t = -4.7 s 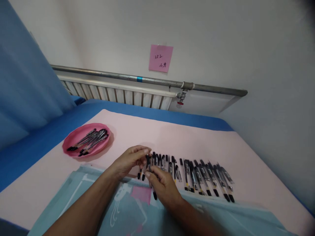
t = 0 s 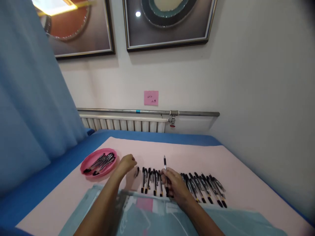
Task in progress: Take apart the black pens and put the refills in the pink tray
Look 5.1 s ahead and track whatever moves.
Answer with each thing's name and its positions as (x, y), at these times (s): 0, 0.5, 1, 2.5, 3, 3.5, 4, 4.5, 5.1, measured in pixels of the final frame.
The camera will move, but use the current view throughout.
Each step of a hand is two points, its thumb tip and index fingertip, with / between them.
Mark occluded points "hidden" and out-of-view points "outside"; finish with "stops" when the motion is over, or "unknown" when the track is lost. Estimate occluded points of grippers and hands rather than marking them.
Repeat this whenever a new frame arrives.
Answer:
black pen: (166, 176) (159, 181) (154, 187) (154, 176) (102, 156) hidden hidden hidden hidden
clear and black pen cap: (137, 172) (142, 164) (146, 163) (152, 161) hidden hidden hidden hidden hidden
black pen: (143, 180) (143, 180) (143, 180) (143, 180) (143, 180) (143, 180) (144, 168) (158, 177) (157, 179)
left hand: (138, 159)/(137, 160) (143, 162)/(141, 165) (147, 160)/(146, 161) (152, 160)/(153, 166) (104, 153)/(103, 151) (144, 178)/(139, 176) (145, 171)/(144, 174) (143, 179)/(142, 178) (137, 178)/(136, 177)
right hand: (163, 169)/(161, 172) (155, 176)/(158, 183) (150, 183)/(155, 190) (152, 174)/(153, 180) (154, 176)/(154, 182) (156, 177)/(155, 181) (155, 177)/(153, 181) (158, 172)/(160, 180) (156, 174)/(159, 181)

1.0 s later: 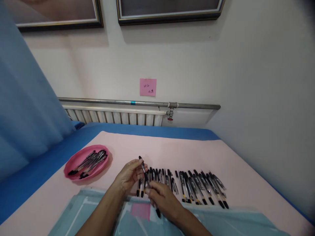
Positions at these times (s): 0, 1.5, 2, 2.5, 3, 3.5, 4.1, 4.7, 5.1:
black pen: (152, 193) (151, 181) (89, 157) hidden hidden hidden hidden hidden hidden
clear and black pen cap: (142, 163) (149, 162) hidden hidden hidden hidden hidden hidden hidden
black pen: (139, 186) (139, 186) (139, 186) (139, 186) (139, 173) (157, 187) (156, 189) (152, 201) (152, 201)
thin pen refill: hidden hidden hidden hidden hidden (140, 178) (135, 173) (137, 163) (138, 162)
left hand: (143, 160)/(141, 162) (149, 162)/(150, 168) (92, 154)/(91, 150) (139, 179)/(134, 177) (140, 172)/(139, 176) (138, 181)/(137, 180) (132, 179)/(130, 180) (142, 167)/(141, 165) (142, 167)/(142, 166)
right hand: (147, 189)/(152, 197) (149, 178)/(150, 185) (152, 181)/(151, 186) (153, 181)/(152, 186) (152, 181)/(150, 185) (156, 175)/(158, 184) (154, 177)/(156, 185) (146, 190)/(153, 197) (146, 191)/(153, 198)

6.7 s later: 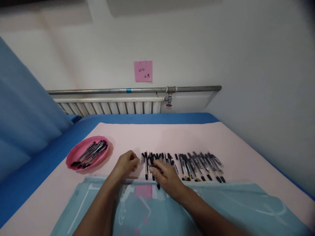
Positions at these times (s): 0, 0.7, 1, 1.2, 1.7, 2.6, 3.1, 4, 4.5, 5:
black pen: (155, 174) (153, 176) (154, 176) (154, 176) (155, 177) (155, 177) (155, 176) (155, 176) (154, 178) (162, 166)
small silver pen tip: hidden (142, 159) (142, 161) (145, 158) (146, 154) hidden hidden hidden hidden (158, 146)
left hand: (140, 159)/(138, 161) (141, 160)/(143, 157) (143, 159)/(143, 158) (145, 157)/(144, 159) (147, 156)/(150, 155) (148, 155)/(149, 156) (148, 154)/(149, 157) (149, 155)/(146, 161) (148, 155)/(145, 160) (145, 152)/(144, 157)
right hand: (151, 168)/(155, 174) (150, 173)/(154, 179) (150, 173)/(154, 179) (150, 172)/(156, 178) (150, 169)/(155, 176) (150, 169)/(155, 176) (150, 169)/(154, 175) (150, 168)/(156, 175) (149, 170)/(154, 178) (157, 157)/(155, 161)

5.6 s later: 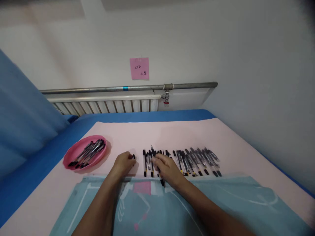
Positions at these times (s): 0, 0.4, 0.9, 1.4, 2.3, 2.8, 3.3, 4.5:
black pen: (157, 167) (152, 176) (152, 175) (148, 163) (104, 152) (83, 147) hidden hidden
clear and black pen cap: (132, 157) (137, 151) (145, 156) (140, 151) (102, 145) (85, 141) hidden hidden
black pen: (145, 163) (145, 163) (145, 163) (145, 163) (145, 163) (145, 163) (145, 163) (152, 158)
left hand: (136, 159)/(133, 159) (138, 148)/(136, 149) (147, 156)/(144, 158) (143, 150)/(138, 153) unknown
right hand: (153, 158)/(157, 167) (147, 169)/(153, 176) (147, 168)/(153, 174) (148, 169)/(153, 176) (146, 169)/(146, 172) (148, 171)/(146, 175) (154, 161)/(152, 164) (154, 162)/(153, 160)

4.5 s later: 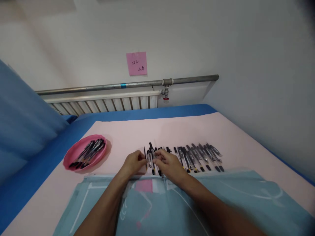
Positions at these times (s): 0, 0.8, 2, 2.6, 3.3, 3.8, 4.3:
black pen: (153, 156) (150, 166) (149, 167) (149, 167) (148, 166) (150, 164) (153, 170)
thin pen refill: (145, 157) (131, 145) (132, 144) (132, 144) (132, 143) (136, 144) (144, 152)
left hand: (147, 158)/(145, 159) (137, 148)/(138, 146) (136, 145)/(136, 144) (137, 145)/(136, 145) (137, 144)/(136, 145) (142, 147)/(142, 149) (143, 148)/(146, 150)
right hand: (155, 160)/(153, 157) (151, 167)/(151, 168) (152, 170)/(151, 171) (152, 170)/(150, 171) (153, 170)/(152, 171) (153, 167)/(152, 168) (152, 167)/(151, 168)

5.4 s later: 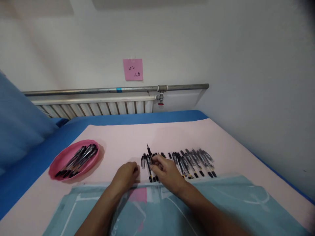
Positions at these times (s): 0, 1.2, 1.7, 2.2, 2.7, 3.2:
black pen: (153, 165) (152, 167) (144, 178) (145, 178) stops
small silver pen tip: hidden hidden (130, 153) (134, 156) (137, 154) (136, 154)
left hand: (138, 169)/(138, 173) (127, 161)/(127, 163) (129, 152)/(127, 152) (133, 154)/(133, 154) (137, 154)/(138, 154) (137, 153)/(138, 154)
right hand: (152, 165)/(151, 165) (149, 166)/(149, 168) (143, 179)/(143, 181) (143, 177)/(144, 179) (144, 176)/(145, 177) (144, 175)/(145, 176)

